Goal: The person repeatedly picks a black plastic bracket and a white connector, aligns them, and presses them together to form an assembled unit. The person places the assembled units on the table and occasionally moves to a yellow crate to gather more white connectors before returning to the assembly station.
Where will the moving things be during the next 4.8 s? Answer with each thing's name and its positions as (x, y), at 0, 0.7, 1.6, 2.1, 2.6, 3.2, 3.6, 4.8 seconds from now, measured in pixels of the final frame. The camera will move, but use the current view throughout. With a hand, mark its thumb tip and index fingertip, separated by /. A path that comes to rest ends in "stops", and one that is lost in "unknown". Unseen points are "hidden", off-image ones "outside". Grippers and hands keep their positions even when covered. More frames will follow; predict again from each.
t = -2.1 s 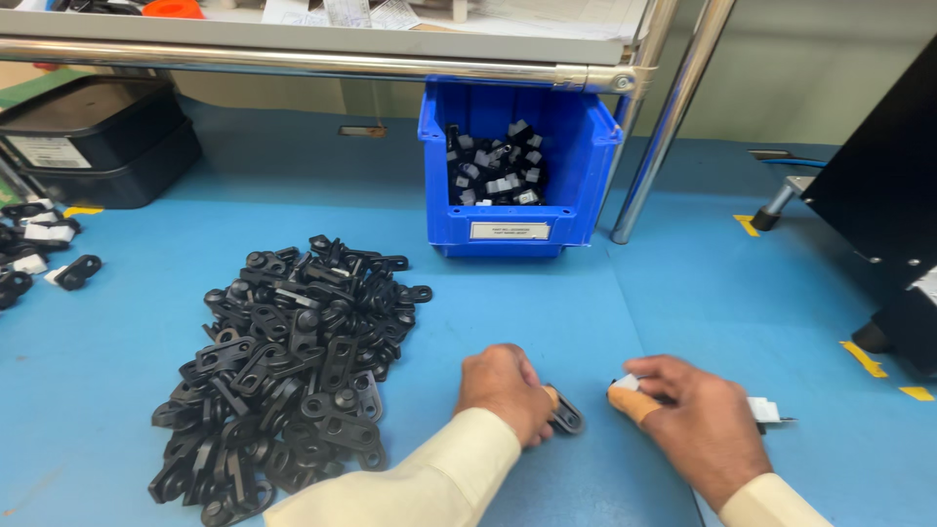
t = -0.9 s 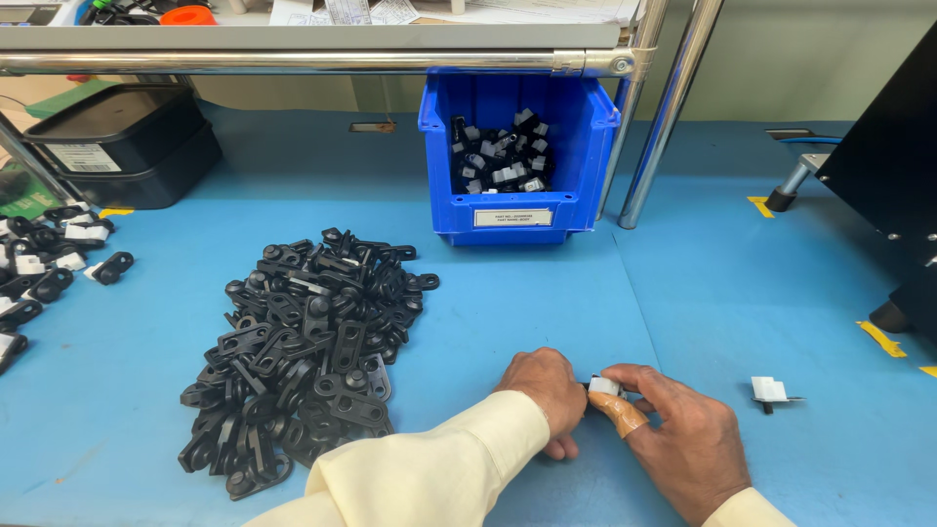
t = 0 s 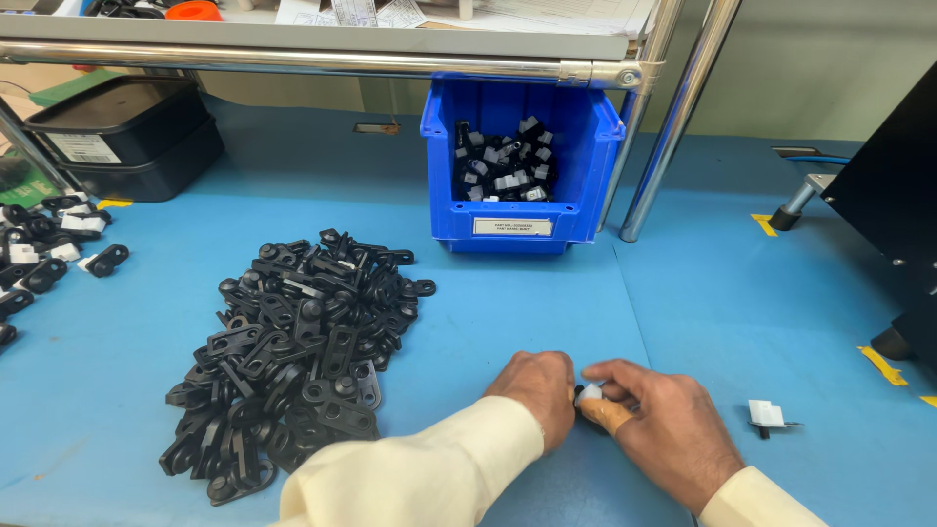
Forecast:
black plastic bracket: hidden (575, 393) (597, 422) (579, 392) (575, 393) (584, 376) stops
white connector with metal tab: (590, 392) (588, 385) (593, 399) (588, 382) (593, 379) (593, 366) (590, 373) (571, 370)
left hand: (563, 394)/(563, 391) (562, 413)/(563, 410) (570, 414)/(578, 419) (588, 419)/(566, 421) (599, 422)/(563, 388) (595, 395)/(590, 353) (593, 396)/(592, 365) (582, 395)/(565, 369)
right hand: (587, 405)/(589, 368) (610, 398)/(584, 375) (606, 387)/(590, 378) (587, 383)/(596, 381) (586, 391)/(598, 380) (627, 376)/(611, 383) (624, 385)/(604, 378) (616, 385)/(597, 394)

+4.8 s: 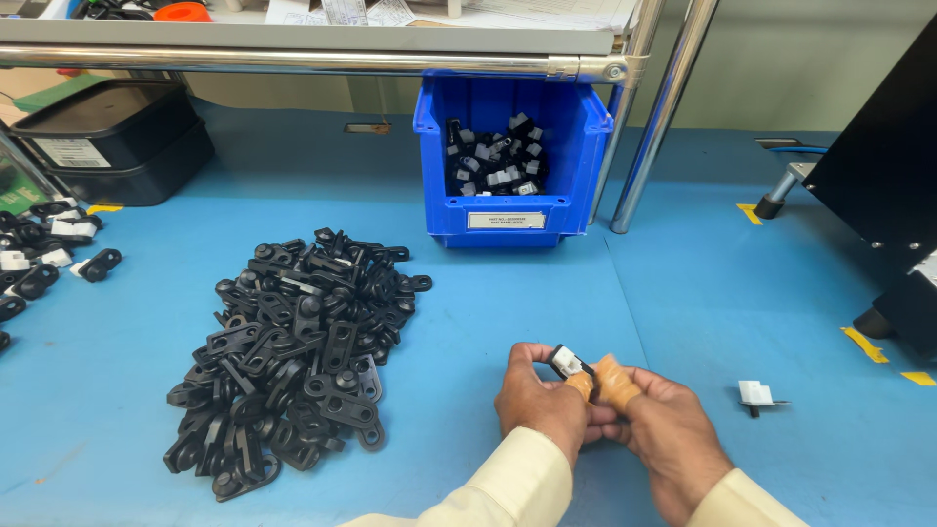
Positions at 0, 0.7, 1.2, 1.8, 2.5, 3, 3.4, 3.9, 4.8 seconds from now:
black plastic bracket: (577, 369) (583, 391) (597, 385) (600, 362) (594, 371) (598, 384) (598, 383) (601, 385) (545, 397)
white connector with metal tab: (567, 362) (578, 385) (597, 390) (601, 361) (597, 371) (602, 384) (604, 383) (607, 385) (551, 390)
left hand: (578, 385)/(560, 360) (580, 399)/(573, 372) (596, 407)/(594, 387) (586, 401)/(591, 381) (596, 389)/(587, 390) (597, 415)/(590, 404) (587, 410)/(589, 400) (586, 418)/(593, 397) (559, 415)/(542, 391)
right hand: (611, 375)/(592, 384) (603, 378)/(594, 380) (616, 362)/(604, 374) (641, 380)/(626, 366) (624, 368)/(608, 379) (625, 366)/(608, 368) (632, 391)/(604, 359) (619, 396)/(606, 358) (581, 383)/(570, 386)

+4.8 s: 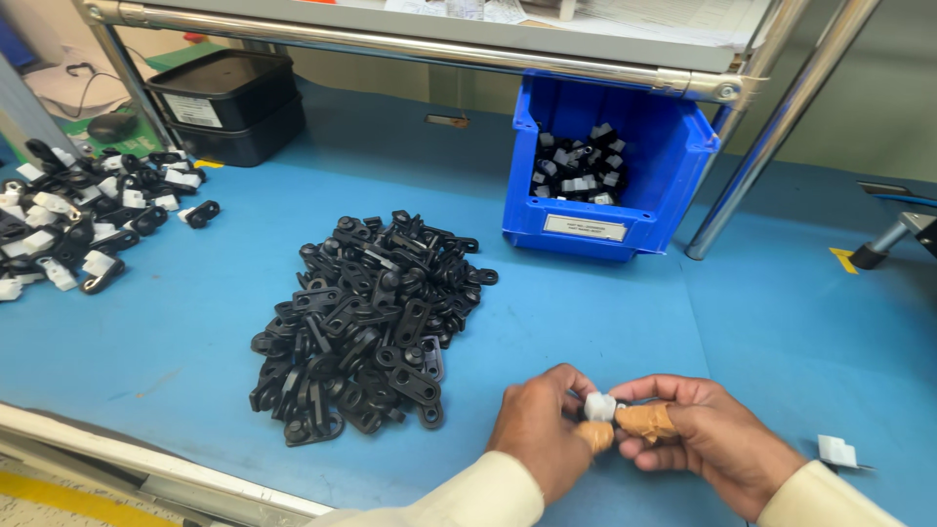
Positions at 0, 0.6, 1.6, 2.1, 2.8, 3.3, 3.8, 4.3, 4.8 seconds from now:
white connector with metal tab: (837, 452) hidden (858, 482) (678, 409) (669, 418) (655, 418) (684, 409) (657, 421) (652, 437)
black plastic bracket: hidden hidden (411, 307) (547, 378) (645, 455) (648, 451) (651, 448) (638, 437) (625, 438)
left hand: (606, 433)/(590, 406) (570, 458)/(564, 432) (415, 323)/(412, 295) (526, 367)/(521, 360) (629, 436)/(607, 436) (610, 435)/(605, 459) (617, 430)/(615, 457) (615, 436)/(617, 458) (609, 427)/(611, 444)
right hand: (631, 405)/(617, 406) (762, 415)/(753, 387) (863, 502)/(853, 440) (652, 408)/(673, 386) (658, 431)/(661, 403) (642, 436)/(653, 395) (667, 428)/(683, 397) (651, 444)/(656, 406) (659, 453)/(643, 414)

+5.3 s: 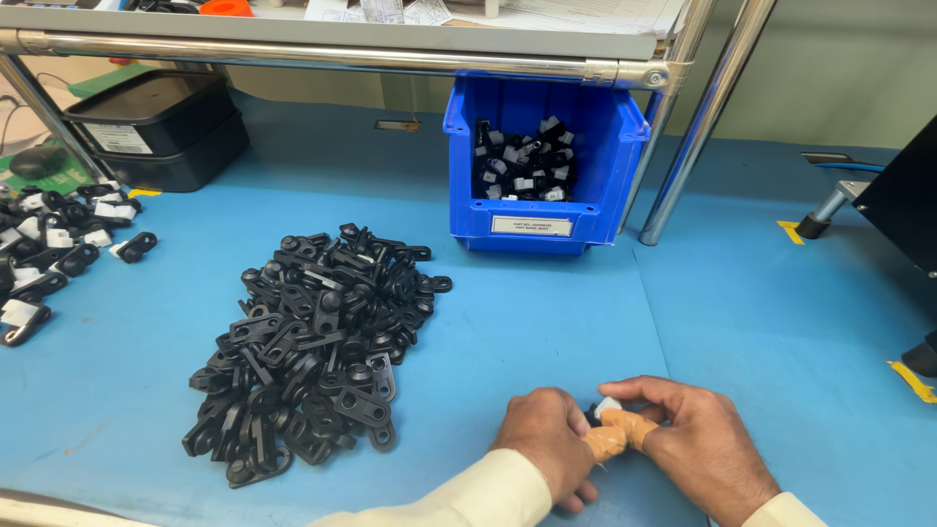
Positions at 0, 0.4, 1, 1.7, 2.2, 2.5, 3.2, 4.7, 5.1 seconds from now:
white connector with metal tab: (608, 408) (604, 404) (600, 404) (607, 405) (593, 409) (591, 396) (604, 406) (595, 414) (618, 406)
black plastic bracket: (594, 416) (592, 414) (604, 437) (608, 428) (585, 410) (596, 412) (607, 413) (589, 412) (617, 403)
left hand: (580, 447)/(582, 443) (579, 439)/(584, 443) (575, 432)/(589, 444) (587, 434)/(596, 424) (614, 429)/(589, 399) (594, 423)/(587, 385) (611, 429)/(604, 386) (591, 434)/(588, 400) (587, 417)/(597, 406)
right hand: (621, 421)/(608, 392) (624, 421)/(601, 394) (604, 401)/(598, 396) (623, 398)/(609, 390) (608, 394)/(604, 391) (628, 375)/(617, 398) (648, 426)/(623, 412) (630, 424)/(620, 420) (660, 382)/(633, 399)

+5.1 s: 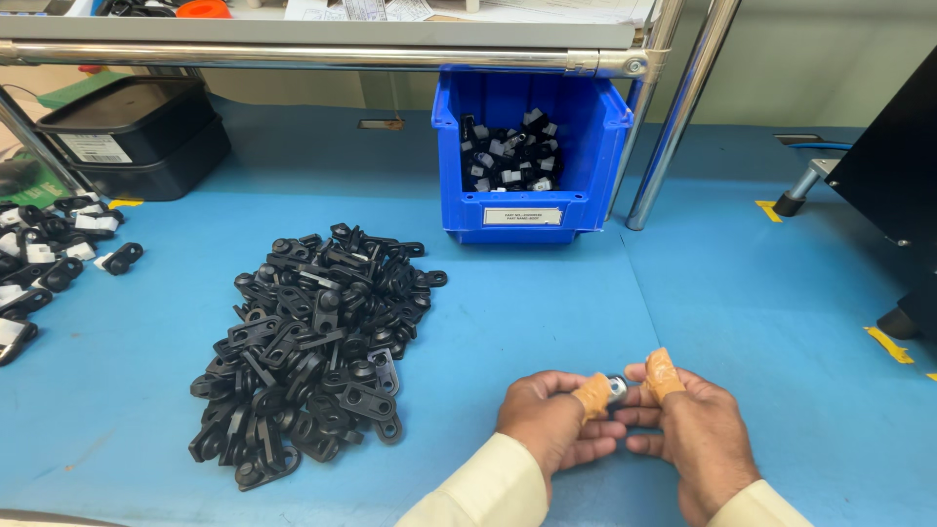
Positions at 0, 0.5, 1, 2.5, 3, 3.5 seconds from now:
white connector with metal tab: (613, 388) (613, 386) (612, 374) (596, 380) (563, 238) hidden
black plastic bracket: (612, 385) (604, 386) (607, 372) (593, 386) (576, 241) hidden
left hand: (584, 401)/(593, 390) (604, 400)/(596, 395) (595, 408)/(598, 386) (603, 404)/(579, 382) (539, 435)/(519, 409) (519, 473)/(519, 460)
right hand: (652, 363)/(627, 381) (638, 378)/(626, 382) (643, 395)/(622, 382) (632, 381)/(616, 369) (595, 249)/(593, 243) (537, 409)/(529, 404)

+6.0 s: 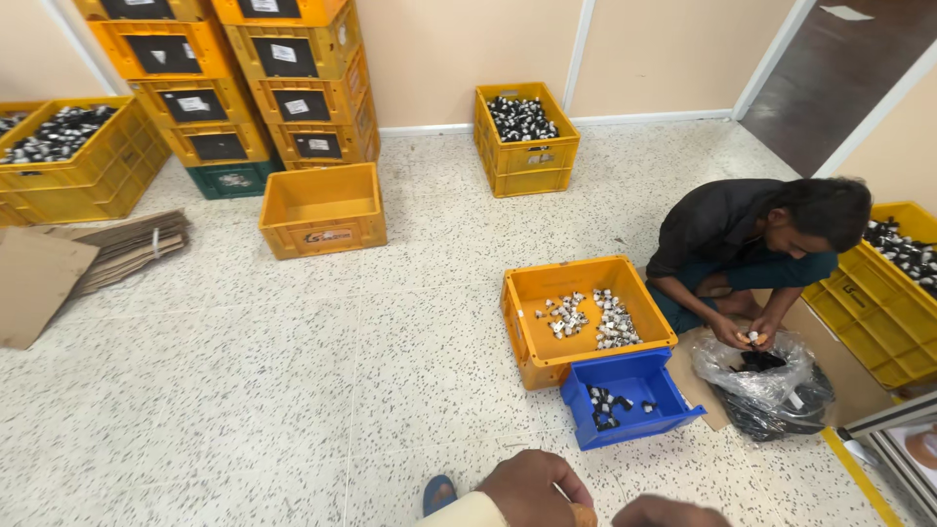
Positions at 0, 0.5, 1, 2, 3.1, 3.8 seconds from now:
bunch of white connectors: (593, 318) (593, 318) (593, 318) (593, 318) (601, 336) (601, 338)
left hand: (587, 519)/(577, 511) (535, 378)/(531, 376) (511, 390)/(506, 383) (542, 354)/(539, 352) (554, 343)/(546, 324) (587, 346)/(576, 329)
right hand: (621, 526)/(623, 514) (610, 457)/(611, 455) unknown

